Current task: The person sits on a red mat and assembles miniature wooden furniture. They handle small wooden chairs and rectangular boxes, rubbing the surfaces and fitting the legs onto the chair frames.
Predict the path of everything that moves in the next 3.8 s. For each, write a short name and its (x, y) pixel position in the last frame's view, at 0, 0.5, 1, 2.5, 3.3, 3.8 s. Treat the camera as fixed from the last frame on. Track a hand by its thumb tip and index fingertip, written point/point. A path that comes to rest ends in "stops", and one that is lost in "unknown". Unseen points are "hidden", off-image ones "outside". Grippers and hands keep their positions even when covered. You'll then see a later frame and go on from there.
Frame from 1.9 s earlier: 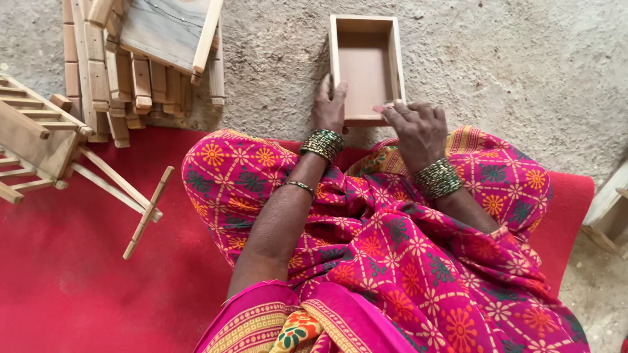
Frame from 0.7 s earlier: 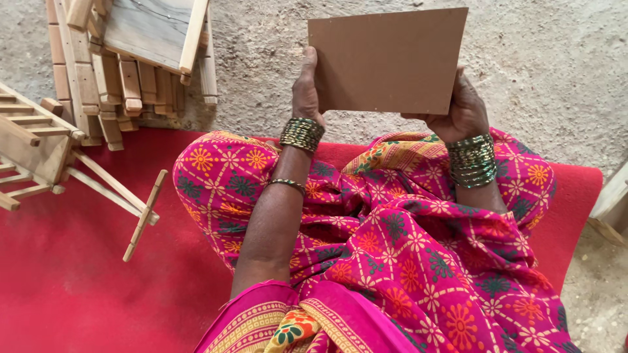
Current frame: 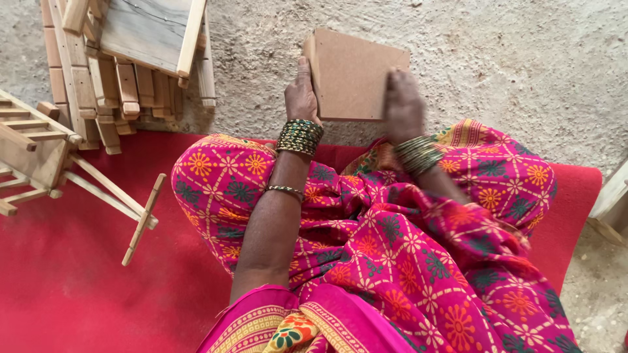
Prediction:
shallow rectangular wooden box: (357, 76) (353, 75) (355, 80) (376, 82) (377, 84) (359, 73)
small reddish sandpaper piece: (394, 76) (376, 74) (353, 71) (451, 48) (438, 73) (420, 91)
left hand: (302, 59)/(321, 70) (298, 59)/(317, 69) (297, 62)/(316, 68) (324, 55)/(336, 78) (323, 56)/(339, 76) (294, 60)/(318, 67)
right hand: (393, 85)/(391, 64) (359, 63)/(370, 35) (356, 86)/(352, 64) (446, 44)/(446, 37) (441, 74)/(430, 68) (423, 90)/(412, 80)

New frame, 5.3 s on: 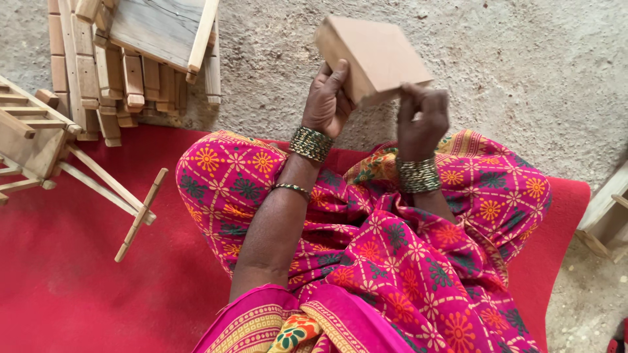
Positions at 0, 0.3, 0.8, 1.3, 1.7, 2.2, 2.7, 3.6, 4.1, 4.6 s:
shallow rectangular wooden box: (373, 59) (372, 80) (370, 77) (368, 80) (375, 75) (371, 92) (371, 92) (373, 94) (381, 94) (384, 96)
small reddish sandpaper piece: (404, 93) (426, 82) (356, 98) (415, 37) (414, 49) (413, 60) (383, 72) (368, 78) hidden hidden
left hand: (340, 61)/(347, 49) (360, 75)/(372, 70) (326, 54)/(372, 64) (346, 60)/(360, 57) (322, 64)/(334, 68) (314, 67)/(323, 81) (312, 70)/(327, 80) (312, 73)/(329, 84) (328, 70)/(343, 85) (332, 71)/(346, 83)
right hand: (408, 85)/(411, 86) (434, 86)/(436, 76) (355, 107)/(351, 101) (428, 51)/(416, 38) (402, 75)/(400, 72) (384, 80)/(399, 57) (352, 105)/(371, 68) (343, 121)/(355, 84) (407, 67)/(436, 42) (435, 77)/(430, 62)

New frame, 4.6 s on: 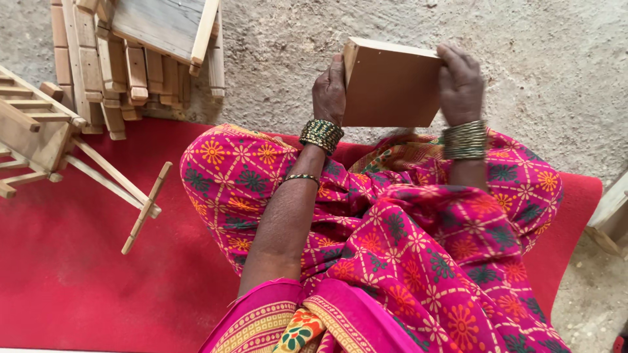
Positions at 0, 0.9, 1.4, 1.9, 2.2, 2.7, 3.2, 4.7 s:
shallow rectangular wooden box: (391, 83) (395, 87) (398, 87) (402, 90) (406, 89) (408, 97) (402, 93) (411, 69)
small reddish sandpaper piece: hidden hidden (444, 62) (454, 67) (468, 62) (465, 66) (464, 71) hidden
left hand: (335, 56)/(350, 70) (346, 60)/(355, 72) (345, 59)/(356, 68) (346, 61)/(355, 76) (381, 78)/(357, 83) (367, 67)/(362, 78) (362, 66)/(358, 83) (375, 30)/(362, 2)
right hand: (445, 63)/(440, 47) (419, 54)/(414, 41) (448, 56)/(438, 48) (460, 59)/(449, 54) (479, 61)/(475, 46) (472, 71)/(469, 56) (462, 75)/(456, 61) (476, 48)/(490, 22)

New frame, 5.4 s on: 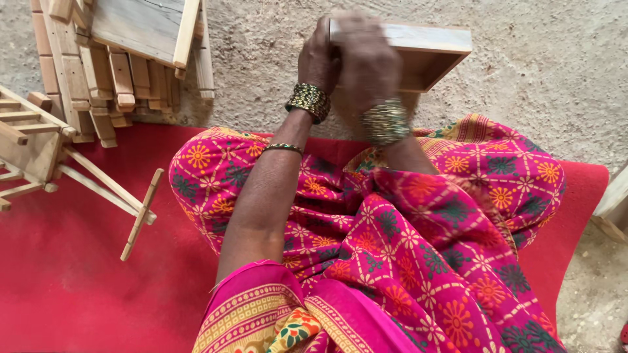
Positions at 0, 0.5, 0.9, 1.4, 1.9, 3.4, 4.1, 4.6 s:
shallow rectangular wooden box: (397, 54) (398, 54) (388, 50) (396, 46) (389, 47) (407, 40) (407, 40) (401, 34)
small reddish sandpaper piece: hidden hidden hidden hidden (467, 6) (334, 1) (361, 2) outside
left hand: (333, 39)/(334, 5) (334, 44)/(329, 4) (327, 42)/outside (320, 37)/(318, 4) (335, 44)/(325, 12) (344, 43)/(326, 18) (345, 44)/(326, 12) (338, 40)/outside
right hand: (348, 40)/(344, 16) (360, 25)/(348, 8) (424, 14)/outside (351, 25)/(341, 5) (477, 4)/outside (360, 20)/outside (380, 24)/(368, 1) (472, 3)/outside

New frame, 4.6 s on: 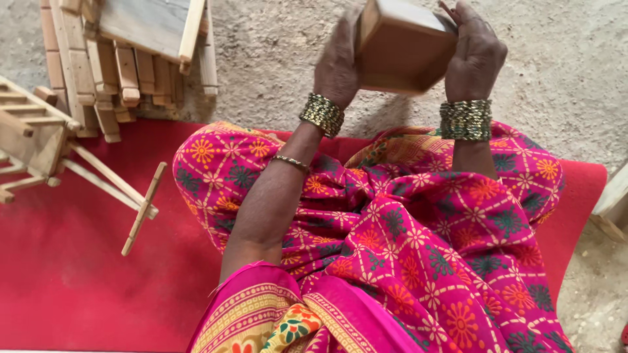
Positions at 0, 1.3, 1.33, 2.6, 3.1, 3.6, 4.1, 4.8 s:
shallow rectangular wooden box: (405, 47) (428, 35) (428, 33) (384, 28) outside (143, 15) stops
small reddish sandpaper piece: (447, 12) (401, 12) (414, 7) (518, 53) (514, 53) (508, 54) (604, 61) (592, 192)
left hand: (351, 51)/(342, 4) (400, 56)/(382, 13) (400, 53)/(382, 9) (328, 31)/(335, 30) outside outside outside outside
right hand: (467, 22)/(461, 4) (426, 38)/(413, 22) (440, 33)/(424, 14) (530, 60)/(530, 45) (526, 62)/(525, 45) (521, 62)/(520, 47) (594, 70)/(601, 51) (591, 197)/(590, 188)

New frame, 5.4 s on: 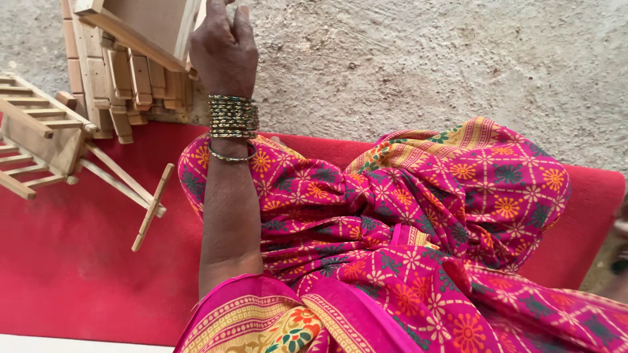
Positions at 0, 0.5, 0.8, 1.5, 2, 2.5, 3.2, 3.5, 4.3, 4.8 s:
small reddish sandpaper piece: (606, 185) (609, 176) (585, 193) (528, 68) (352, 126) (384, 84) (369, 84) (379, 65) (408, 9) (397, 12)
shallow rectangular wooden box: hidden (610, 201) (616, 193) (525, 45) (361, 63) (372, 67) (384, 78) (381, 79) stops
left hand: (239, 6)/outside (242, 2)/outside (253, 3)/outside (293, 30)/(289, 23) (320, 70)/(311, 58) (338, 95)/(333, 88) (350, 103)/(346, 90) stops
right hand: (589, 199)/(587, 192) (588, 196)/(586, 190) (577, 194)/(577, 191) (523, 70)/(525, 66) (364, 121)/(356, 118) (393, 80)/(395, 80) (373, 89)/(368, 82) (388, 56)/(384, 56) (414, 2)/(415, 8) (390, 20)/(389, 20)

